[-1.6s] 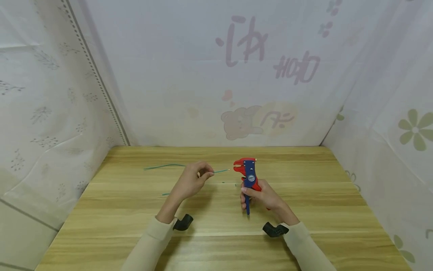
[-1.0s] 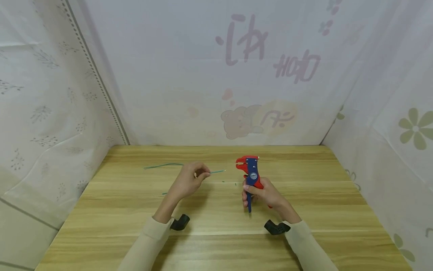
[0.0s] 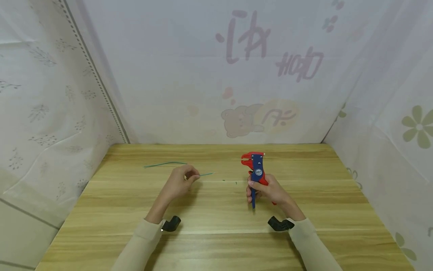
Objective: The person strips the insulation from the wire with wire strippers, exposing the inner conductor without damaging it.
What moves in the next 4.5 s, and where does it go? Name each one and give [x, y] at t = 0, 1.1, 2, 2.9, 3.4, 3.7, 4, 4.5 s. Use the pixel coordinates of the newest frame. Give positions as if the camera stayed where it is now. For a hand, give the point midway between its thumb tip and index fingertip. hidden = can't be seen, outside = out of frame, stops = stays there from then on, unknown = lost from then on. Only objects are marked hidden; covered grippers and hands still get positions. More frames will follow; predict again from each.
red and blue wire stripper: [258, 175] [262, 173] [263, 173] [268, 171] [269, 171] stops
thin green wire: [194, 177] [180, 181] [173, 186] stops
left hand: [194, 178] [180, 182] [172, 188] [170, 173] [170, 167] [169, 164] stops
right hand: [244, 185] [249, 182] [250, 182] [254, 179] stops

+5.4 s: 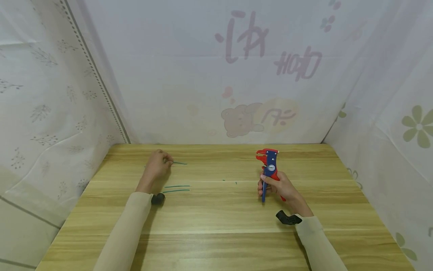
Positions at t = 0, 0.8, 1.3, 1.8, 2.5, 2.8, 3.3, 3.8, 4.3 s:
red and blue wire stripper: [271, 171] [271, 171] [270, 171] [269, 172] [266, 173] [266, 173] [264, 173] [262, 174] [261, 175]
thin green wire: [168, 162] [169, 162] [171, 164] [174, 165] [180, 166] [183, 166] [187, 166] [193, 166] [198, 167]
left hand: [166, 163] [165, 165] [168, 167] [171, 167] [178, 168] [181, 169] [186, 168] [191, 168] [196, 169]
right hand: [256, 176] [256, 177] [255, 178] [254, 178] [252, 179] [252, 179] [250, 180] [249, 181] [248, 183]

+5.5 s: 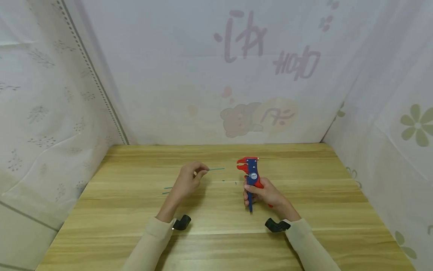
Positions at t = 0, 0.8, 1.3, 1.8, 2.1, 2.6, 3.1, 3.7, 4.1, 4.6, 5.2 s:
red and blue wire stripper: [253, 179] [249, 181] [248, 182] [246, 182] [246, 183] [246, 183] [247, 183] [244, 185] [245, 183] [248, 180] [253, 177]
thin green wire: [205, 171] [209, 171] [211, 171] [213, 171] [214, 172] [215, 172] [215, 172] [214, 172] [212, 171] [209, 170] [206, 167]
right hand: [240, 188] [237, 191] [235, 193] [234, 193] [234, 194] [235, 195] [236, 195] [231, 196] [232, 194] [234, 191] [240, 186]

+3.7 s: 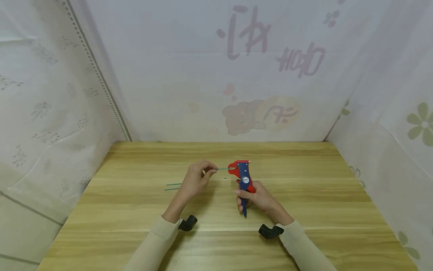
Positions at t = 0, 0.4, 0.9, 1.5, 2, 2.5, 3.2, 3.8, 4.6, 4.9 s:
red and blue wire stripper: [246, 183] [247, 181] [250, 178] [255, 175] [259, 173] [261, 173] [266, 171] [269, 171] stops
thin green wire: [216, 169] [213, 169] [211, 168] [208, 165] [203, 164] [198, 166] [190, 168] [183, 172] [179, 175] [177, 176]
left hand: [211, 172] [211, 171] [208, 170] [204, 166] [200, 167] [194, 168] [187, 170] [181, 173] [176, 177] [175, 178]
right hand: [232, 194] [234, 192] [236, 189] [242, 184] [244, 182] [247, 182] [253, 178] [258, 179] [262, 178] [264, 178]

